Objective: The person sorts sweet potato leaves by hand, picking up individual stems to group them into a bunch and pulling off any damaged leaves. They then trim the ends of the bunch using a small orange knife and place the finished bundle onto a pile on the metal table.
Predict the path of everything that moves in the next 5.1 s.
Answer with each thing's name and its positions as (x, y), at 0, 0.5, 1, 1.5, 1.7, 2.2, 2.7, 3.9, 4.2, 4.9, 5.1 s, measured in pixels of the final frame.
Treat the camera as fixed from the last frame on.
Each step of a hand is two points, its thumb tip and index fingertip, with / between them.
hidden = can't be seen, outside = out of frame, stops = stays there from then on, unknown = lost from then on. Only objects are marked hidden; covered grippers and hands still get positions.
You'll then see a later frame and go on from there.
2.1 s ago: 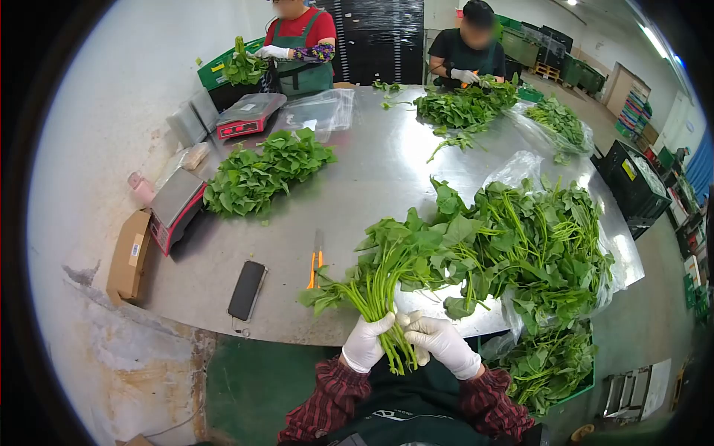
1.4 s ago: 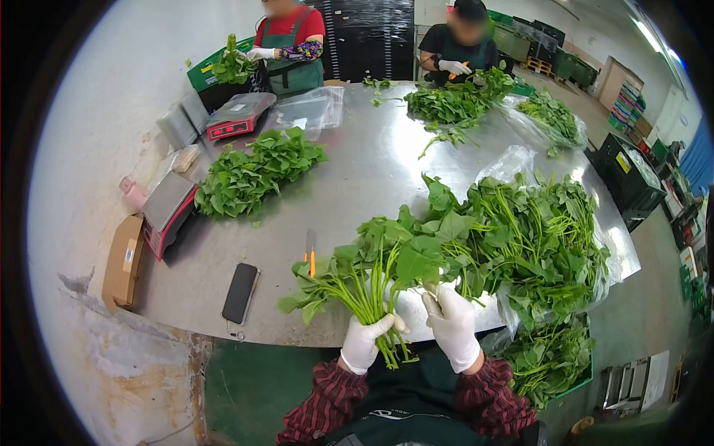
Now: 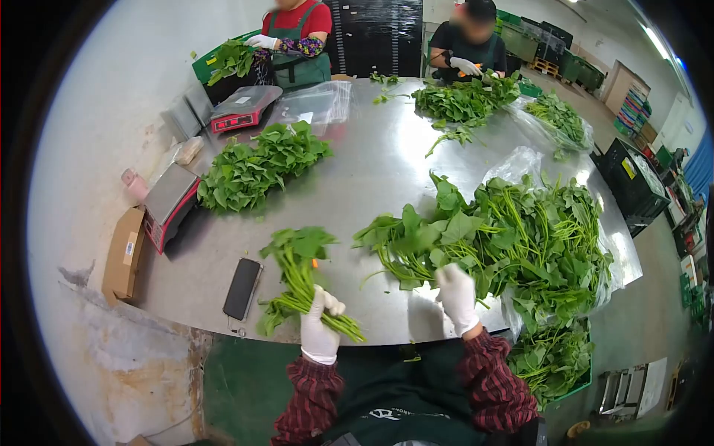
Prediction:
bunch of sweet potato leaves: (299, 284) (301, 287) (342, 274) (373, 284) (361, 283) (347, 281) (311, 278) (353, 266) (359, 266) (333, 256) (330, 281)
left hand: (320, 291)/(321, 295) (322, 293)/(322, 295) (376, 291)/(369, 286) (407, 316)/(405, 307) (394, 308)/(394, 304) (368, 297)/(365, 284) (329, 293)/(328, 285) (385, 289)/(378, 274) (392, 291)/(392, 283) (367, 289)/(362, 282) (336, 286)/(328, 277)
right hand: (438, 273)/(445, 276) (417, 283)/(423, 283) (407, 314)/(408, 307) (412, 296)/(410, 301) (444, 289)/(438, 298) (423, 303)/(427, 303) (440, 263)/(441, 262) (433, 288)/(437, 274) (427, 290)/(426, 297) (485, 277)/(489, 283) (475, 281)/(479, 288)

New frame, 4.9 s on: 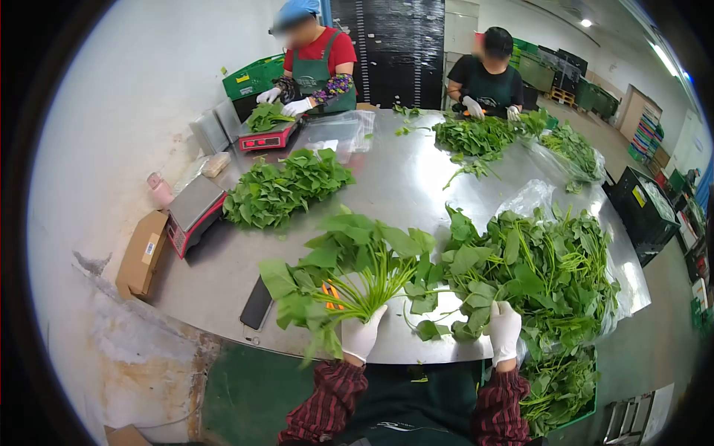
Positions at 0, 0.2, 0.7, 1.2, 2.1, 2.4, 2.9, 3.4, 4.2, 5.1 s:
bunch of sweet potato leaves: (351, 277) (347, 300) (343, 296) (360, 281) (303, 316) (307, 388) (328, 382) (465, 406) (518, 416) (500, 415)
small orange knife: (330, 294) (330, 294) (330, 294) (330, 294) (330, 294) (330, 294) (354, 280) (515, 357) (538, 405) (546, 397)
left hand: (380, 309)/(376, 302) (352, 304)/(345, 295) (329, 290)/(323, 283) (388, 301)/(391, 297) (343, 368)/(359, 346) (312, 357)/(309, 350) (334, 340)/(333, 344) (486, 378)/(489, 367) (542, 403)/(535, 402) (524, 389)/(519, 381)
right hand: (492, 304)/(496, 309) (482, 307)/(486, 314) (478, 314)/(479, 319) (408, 348)/(424, 318) (359, 371)/(361, 360) (331, 312)/(345, 311) (357, 291)/(362, 283) (498, 361)/(498, 364) (535, 405)/(540, 400) (540, 403)/(545, 402)

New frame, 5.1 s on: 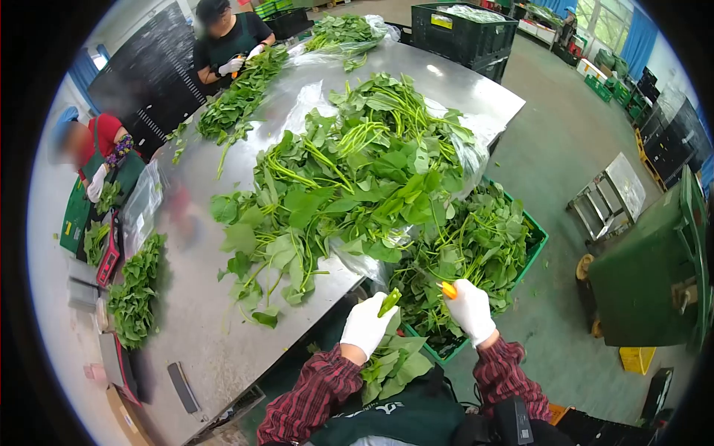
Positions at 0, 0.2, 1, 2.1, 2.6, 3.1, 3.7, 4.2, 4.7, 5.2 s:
bunch of sweet potato leaves: (390, 351) (388, 355) (273, 371) (243, 394) (254, 392) (243, 397) (188, 358) (195, 346) (192, 371) (203, 361)
small orange knife: (446, 289) (422, 310) (376, 279) (229, 300) (240, 296) (250, 298) stops
left hand: (396, 308)/(385, 303) (393, 310)/(383, 304) (235, 330)/(237, 330) (215, 364)/(217, 358) (231, 360)/(228, 349) (223, 376)/(215, 363) (221, 370)/(210, 355) (168, 384)/(141, 361) (187, 386)/(175, 322) (190, 352)/(199, 317)
right hand: (444, 298)/(451, 294) (425, 309)/(433, 306) (353, 299)/(368, 287) (206, 351)/(198, 337) (214, 355)/(213, 345) (211, 322)/(223, 324) (221, 380)/(230, 371) (224, 345)/(228, 339) (203, 323)/(220, 335) (203, 293)/(207, 317)

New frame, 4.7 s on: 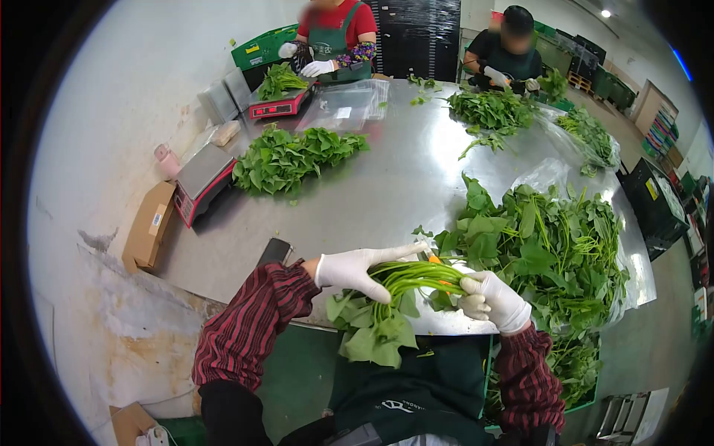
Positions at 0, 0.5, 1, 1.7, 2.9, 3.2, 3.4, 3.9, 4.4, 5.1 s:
bunch of sweet potato leaves: (388, 295) (394, 293) (340, 230) (345, 209) (302, 126) (311, 131) (330, 148) stops
small orange knife: (436, 265) (436, 265) (436, 265) (436, 265) (436, 265) (436, 265) (436, 265) (436, 265) (436, 265) (461, 250)
left hand: (390, 308)/(421, 245) (401, 278)/(421, 256) (342, 246)/(328, 224) (341, 216)/(341, 199) (303, 116)/(297, 94) (319, 122)/(323, 100) (337, 140)/(339, 122) (389, 191)/(396, 186) (402, 296)/(401, 272) (417, 297)/(418, 285)
right hand: (465, 277)/(456, 295) (470, 252)/(456, 271) (454, 283)/(444, 298) (409, 261)/(421, 267) (416, 305)/(420, 308) (419, 318)/(418, 313) (419, 313)/(419, 310) (418, 309)/(417, 304) (426, 299)/(428, 298) (455, 275)/(466, 277)

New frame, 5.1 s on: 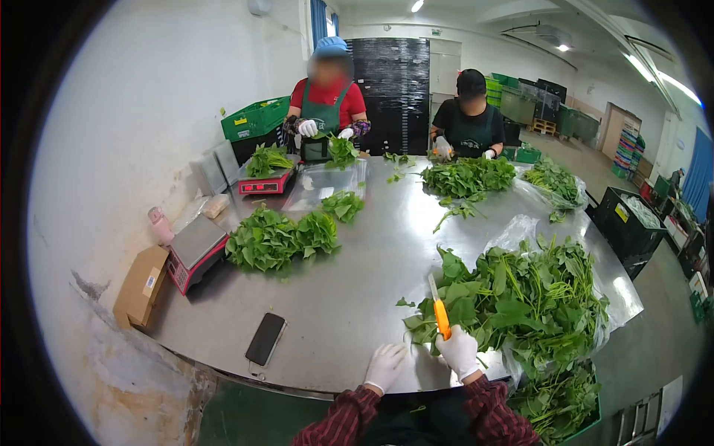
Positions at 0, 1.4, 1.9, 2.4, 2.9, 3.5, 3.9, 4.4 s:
small orange knife: (441, 314) (307, 337) (306, 342) stops
loose clump of sweet potato leaves: hidden hidden hidden hidden hidden (508, 292) (495, 282) (484, 289)
left hand: (405, 359)/(405, 349) (307, 340)/(300, 335) (382, 365)/(383, 353) (405, 372)/(404, 360) stops
right hand: (438, 336)/(448, 336) (400, 348)/(411, 347) (518, 391)/(525, 397) (531, 385)/(533, 388) (482, 366)/(491, 360) (543, 362)/(548, 361) (489, 298)/(493, 297) (497, 306)/(500, 309)

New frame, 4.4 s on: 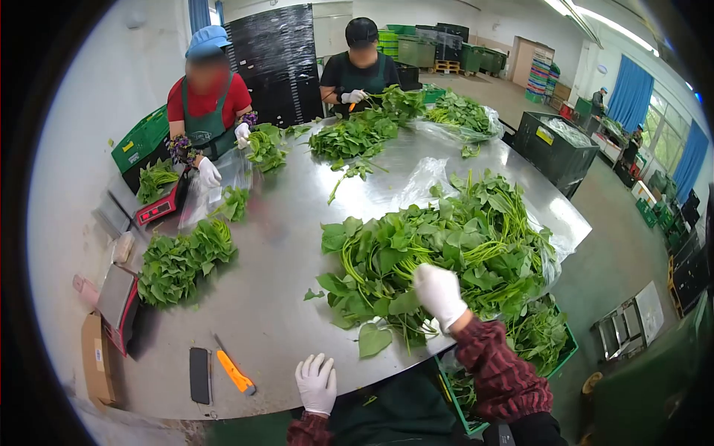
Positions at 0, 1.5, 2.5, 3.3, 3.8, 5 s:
small bunch of sweet potato stems: hidden (339, 285) (321, 315) (320, 317) (291, 316) (340, 332)
loose clump of sweet potato leaves: (390, 262) (335, 303) (346, 302) stops
left hand: (333, 372)/(332, 361) (351, 326)/(354, 307) (330, 350)/(334, 347) (337, 358)/(342, 353) (305, 356)/(313, 353) (354, 378)/(358, 380)
right hand: (413, 277)/(418, 279) (367, 304)/(373, 293) (346, 359)/(343, 347) (388, 335)/(392, 342) (438, 292)/(446, 296) (364, 336)/(363, 329)

